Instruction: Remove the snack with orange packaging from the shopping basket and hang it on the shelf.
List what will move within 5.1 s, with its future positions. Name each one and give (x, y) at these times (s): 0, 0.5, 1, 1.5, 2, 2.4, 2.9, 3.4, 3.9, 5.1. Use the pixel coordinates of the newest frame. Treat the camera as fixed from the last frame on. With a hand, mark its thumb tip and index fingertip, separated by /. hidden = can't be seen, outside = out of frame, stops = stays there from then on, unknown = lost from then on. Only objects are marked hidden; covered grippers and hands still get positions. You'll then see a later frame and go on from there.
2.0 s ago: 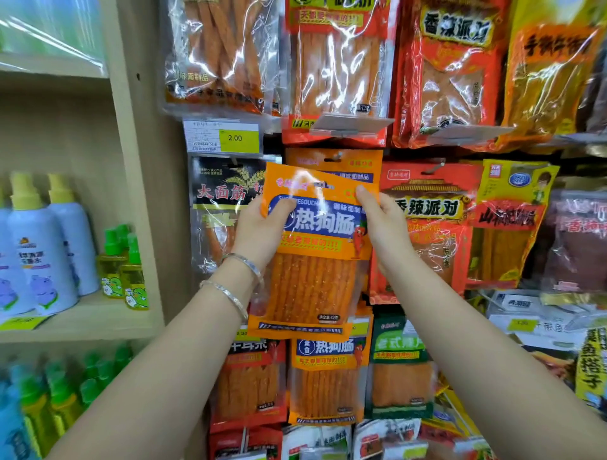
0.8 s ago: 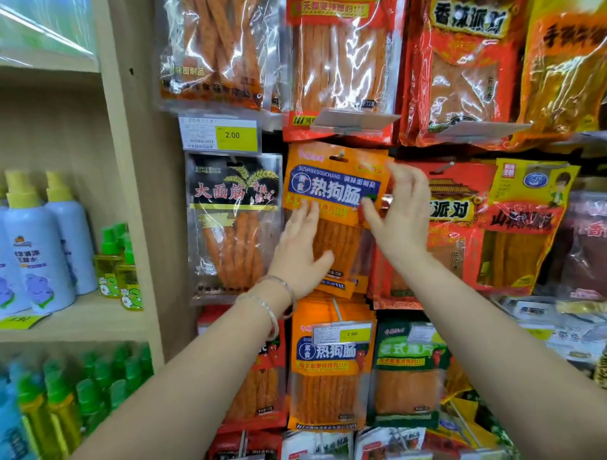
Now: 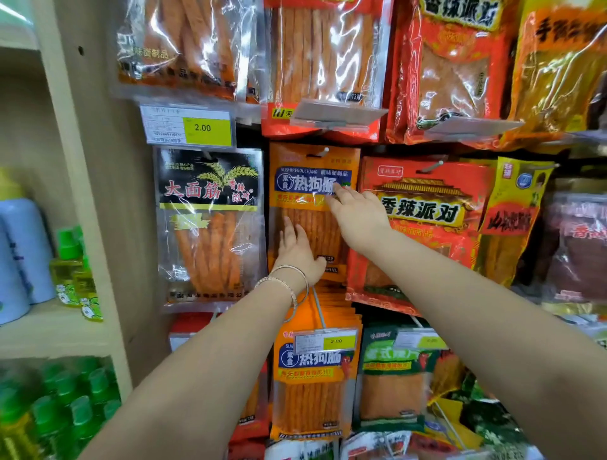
orange snack packet: (311, 211) (302, 230) stops
left hand: (321, 255)/(295, 221) (249, 437)/(257, 415) outside outside outside outside outside outside outside outside
right hand: (345, 214)/(326, 186) (341, 393)/(337, 375) outside outside outside outside outside outside outside outside

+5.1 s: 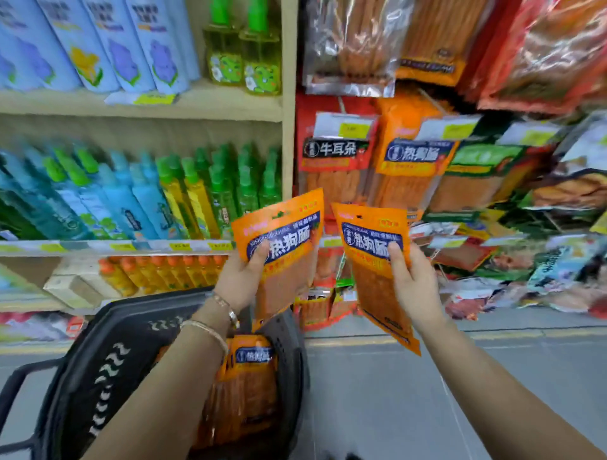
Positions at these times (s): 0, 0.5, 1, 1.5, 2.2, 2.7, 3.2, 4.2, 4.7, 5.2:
orange snack packet: (377, 275) (515, 129) outside outside outside hidden hidden hidden hidden hidden
orange snack packet: (283, 256) (373, 133) (428, 30) (424, 28) (480, 20) outside outside outside (443, 29) (443, 29)
left hand: (266, 241)/(271, 254) (355, 60)/(368, 60) outside outside outside outside outside (445, 69)/(413, 45) (407, 155)/(413, 138) (249, 394)/(244, 390)
right hand: (390, 244)/(380, 250) (567, 53)/(545, 81) outside outside outside outside outside (475, 4)/outside (469, 114)/(472, 96) (326, 368)/(322, 349)

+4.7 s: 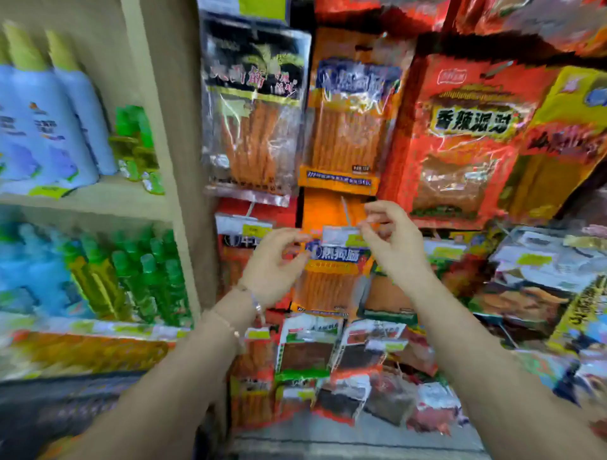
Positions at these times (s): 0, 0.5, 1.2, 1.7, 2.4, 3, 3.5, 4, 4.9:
orange snack packet: hidden outside outside outside outside outside outside (83, 391) (270, 201)
orange snack packet: hidden hidden hidden hidden hidden outside outside (164, 415) (409, 190)
left hand: (303, 256)/(310, 239) outside outside outside outside outside outside (45, 363)/(64, 367) (225, 99)/(227, 134)
right hand: (360, 224)/(360, 208) outside outside outside outside outside (99, 452)/(100, 458) (192, 398)/(184, 401) (459, 119)/(448, 128)

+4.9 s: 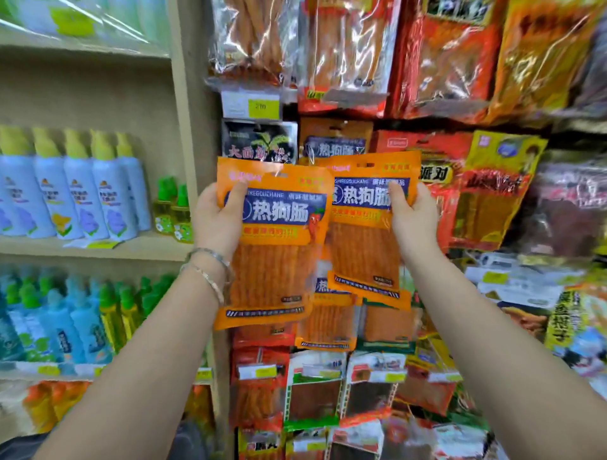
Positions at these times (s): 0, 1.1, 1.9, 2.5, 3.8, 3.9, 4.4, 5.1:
orange snack packet: (272, 243) (286, 207) (346, 184) (344, 184) (329, 179) stops
orange snack packet: (370, 228) (344, 182) hidden hidden hidden hidden hidden hidden
left hand: (241, 178)/(242, 199) (267, 150)/(265, 165) (317, 142)/(316, 101) (331, 155)/(324, 110) (336, 229)/(333, 210) (324, 248)/(329, 234) outside outside
right hand: (393, 179)/(387, 185) (360, 142)/(358, 152) (378, 133)/(373, 139) (369, 138)/(375, 145) (358, 193)/(352, 179) (350, 216)/(348, 205) outside outside

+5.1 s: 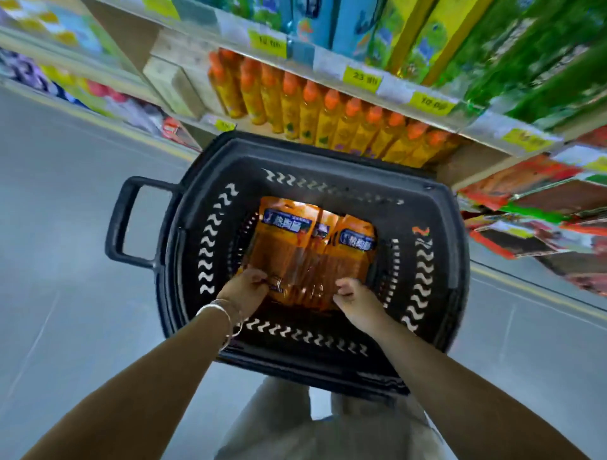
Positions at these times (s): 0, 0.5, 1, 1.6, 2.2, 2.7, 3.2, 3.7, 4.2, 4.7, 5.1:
orange snack packet: (280, 248) (280, 247) (312, 253) (254, 248) (267, 245) (347, 255) outside hidden hidden hidden hidden
orange snack packet: hidden hidden (269, 242) (295, 248) (329, 251) (444, 280) hidden hidden hidden hidden hidden
left hand: (264, 289)/(268, 281) (255, 275)/(257, 268) (261, 263)/(256, 254) (249, 251)/(240, 248) (265, 258)/(259, 254) (349, 226)/(338, 246) outside unknown
right hand: (332, 293)/(333, 283) (296, 256)/(302, 260) (335, 257)/(336, 256) (307, 245)/(312, 251) (334, 263)/(341, 252) (518, 249)/(474, 289) unknown

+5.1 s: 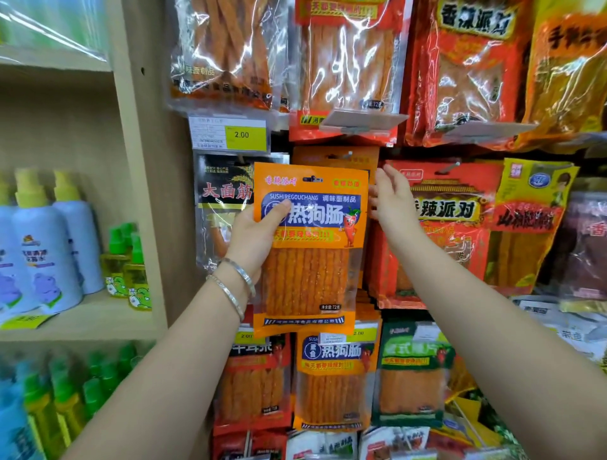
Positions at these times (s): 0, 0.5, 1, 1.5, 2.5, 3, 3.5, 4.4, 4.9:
orange snack packet: (308, 248) (351, 230) (347, 225) (341, 217) (328, 226) hidden hidden hidden hidden
left hand: (289, 200)/(288, 204) (321, 180)/(291, 126) (336, 184)/(313, 129) (345, 279)/(322, 233) (304, 360)/(306, 337) outside outside outside outside
right hand: (374, 169)/(374, 167) (381, 166)/(378, 169) (374, 173)/(377, 180) (357, 239)/(351, 213) (347, 323)/(343, 312) outside outside outside outside

